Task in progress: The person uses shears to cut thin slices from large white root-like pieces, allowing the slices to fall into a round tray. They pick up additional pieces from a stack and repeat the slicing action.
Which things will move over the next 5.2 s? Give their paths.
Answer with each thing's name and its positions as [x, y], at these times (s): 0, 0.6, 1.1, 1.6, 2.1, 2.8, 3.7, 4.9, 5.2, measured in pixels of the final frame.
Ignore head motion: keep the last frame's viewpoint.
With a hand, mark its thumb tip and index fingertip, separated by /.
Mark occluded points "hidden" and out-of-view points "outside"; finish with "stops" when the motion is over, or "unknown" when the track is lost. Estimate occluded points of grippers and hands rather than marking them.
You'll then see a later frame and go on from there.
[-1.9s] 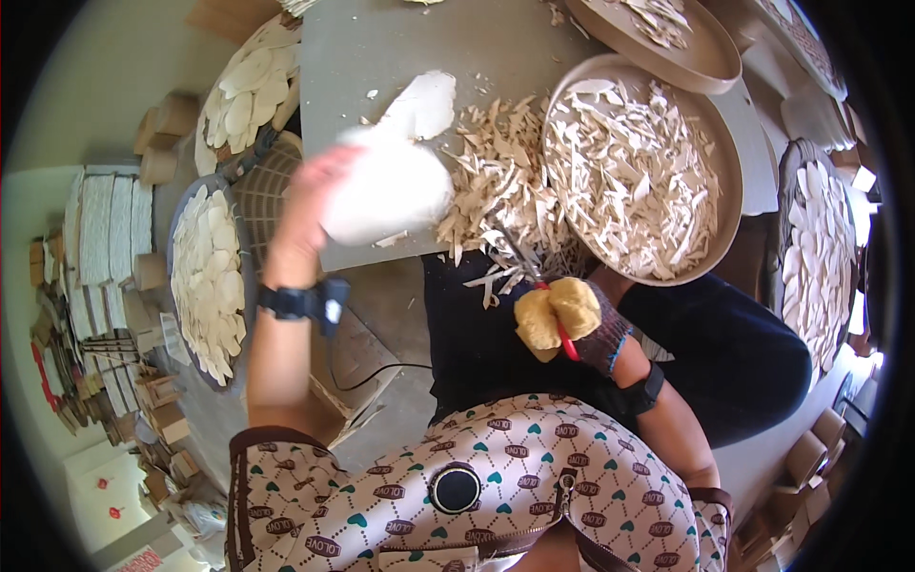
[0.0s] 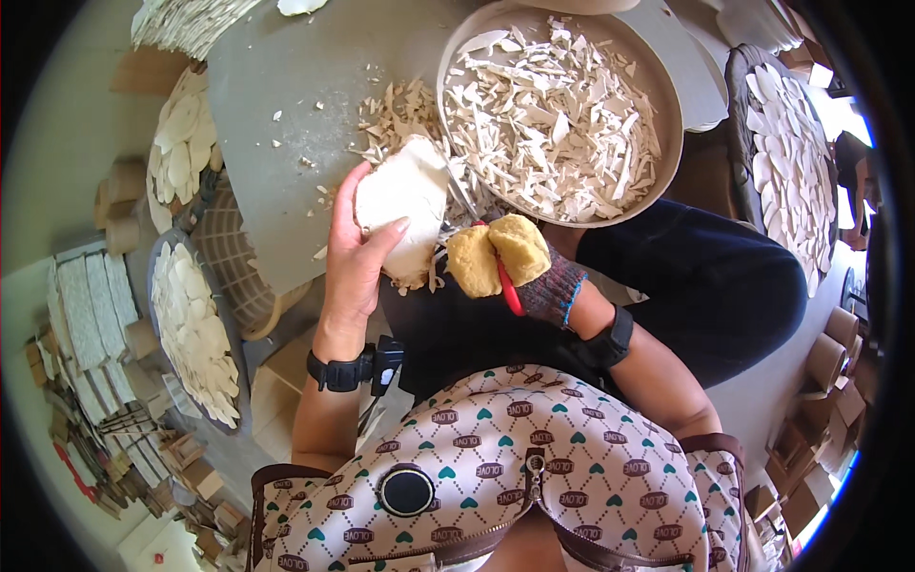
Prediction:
shears with red, yellow-padded handles: [485, 235] [480, 230] [481, 223] [477, 228] [475, 234] [461, 221] [456, 261] [472, 219] [467, 228]
oblong white root slice: [405, 207] [402, 229] [383, 177] [376, 172] [377, 174] [377, 152] [406, 150] [384, 168] [374, 175]
left hand: [406, 222]/[370, 164] [393, 234]/[378, 171] [339, 205]/[314, 186] [349, 194]/[321, 169] [351, 188]/[324, 156] [392, 194]/[389, 174] [240, 217]/[229, 192] [379, 204]/[349, 182] [373, 198]/[348, 177]
right hand: [473, 273]/[466, 253] [475, 255]/[465, 250] [470, 259]/[462, 250] [472, 269]/[464, 254] [468, 280]/[459, 262] [462, 250]/[450, 245] [461, 293]/[450, 270] [452, 253]/[441, 229] [459, 272]/[449, 250]

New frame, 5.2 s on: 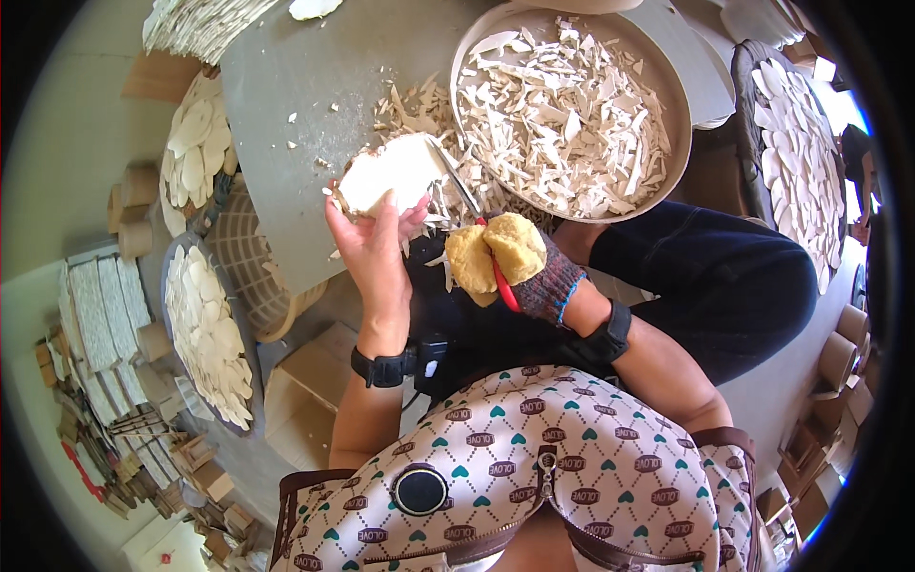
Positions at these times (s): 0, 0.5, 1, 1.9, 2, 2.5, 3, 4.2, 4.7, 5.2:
shears with red, yellow-padded handles: [483, 226] [488, 218] [477, 240] [472, 247] [471, 244] [478, 250] [482, 227] [479, 232] [470, 236] [478, 233]
oblong white root slice: [390, 174] [400, 174] [394, 171] [367, 167] [372, 168] [386, 170] [403, 190] [395, 189] [391, 192] [410, 198]
left hand: [391, 196]/[365, 176] [391, 192]/[356, 161] [391, 182]/[356, 150] [355, 182]/[375, 179] [362, 184]/[382, 179] [388, 182]/[402, 180] [399, 206]/[376, 177] [390, 198]/[376, 173] [377, 192]/[364, 165] [405, 191]/[395, 150]
right hand: [475, 270]/[465, 249] [478, 258]/[468, 240] [474, 287]/[465, 267] [497, 249]/[468, 250] [499, 249]/[469, 251] [477, 292]/[458, 270] [469, 262]/[459, 249] [475, 275]/[465, 252] [469, 279]/[459, 247] [476, 266]/[469, 254]

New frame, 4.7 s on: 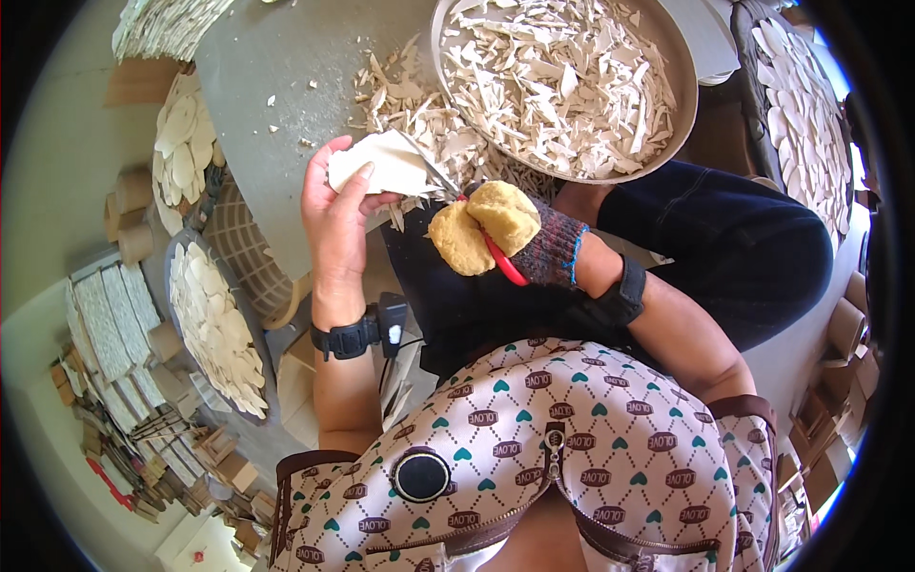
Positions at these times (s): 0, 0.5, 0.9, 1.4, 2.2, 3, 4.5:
shears with red, yellow-padded handles: [466, 204] [473, 201] [497, 212] [519, 203] [498, 244] [544, 252] [608, 85]
oblong white root slice: [379, 164] [400, 169] [430, 145] [467, 150] [385, 189] hidden hidden
left hand: [363, 166]/[347, 140] [391, 162]/[378, 120] [424, 138]/[400, 103] [464, 144]/[443, 101] [366, 186]/[381, 163] [451, 157]/[443, 110] [386, 318]/[398, 305]
right hand: [468, 251]/[455, 217] [475, 237]/[467, 224] [501, 261]/[487, 224] [524, 230]/[509, 227] [512, 266]/[508, 249] [556, 288]/[541, 267] [652, 116]/[640, 72]

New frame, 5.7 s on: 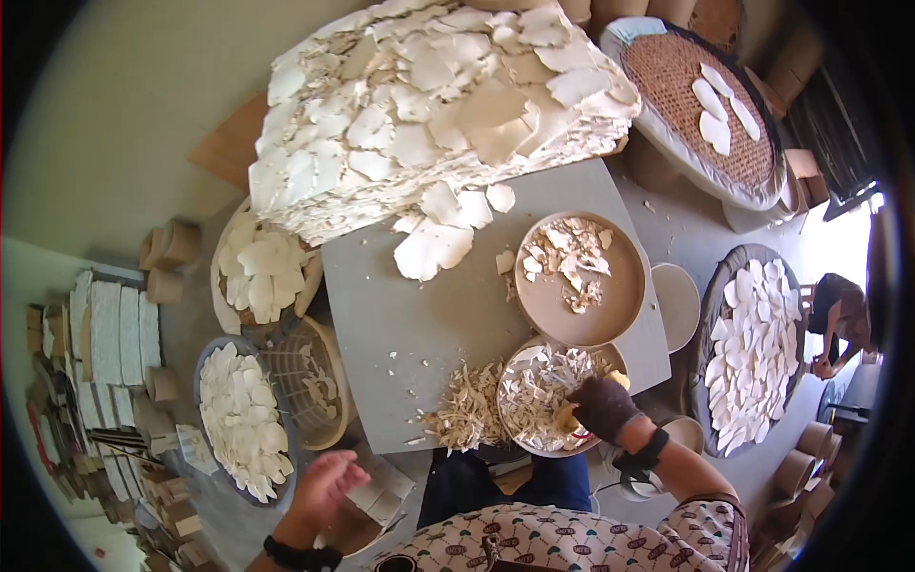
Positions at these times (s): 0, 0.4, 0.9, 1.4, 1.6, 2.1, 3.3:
bunch of white root slices: [297, 166] [297, 166] [297, 166] [297, 166] [297, 166] [281, 167] [390, 270]
left hand: [343, 464]/[354, 458] [343, 446]/[353, 435] [351, 406]/[365, 390] [302, 223]/[306, 220] [289, 212]/[292, 211] [267, 200]/[281, 207] [374, 315]/[373, 303]

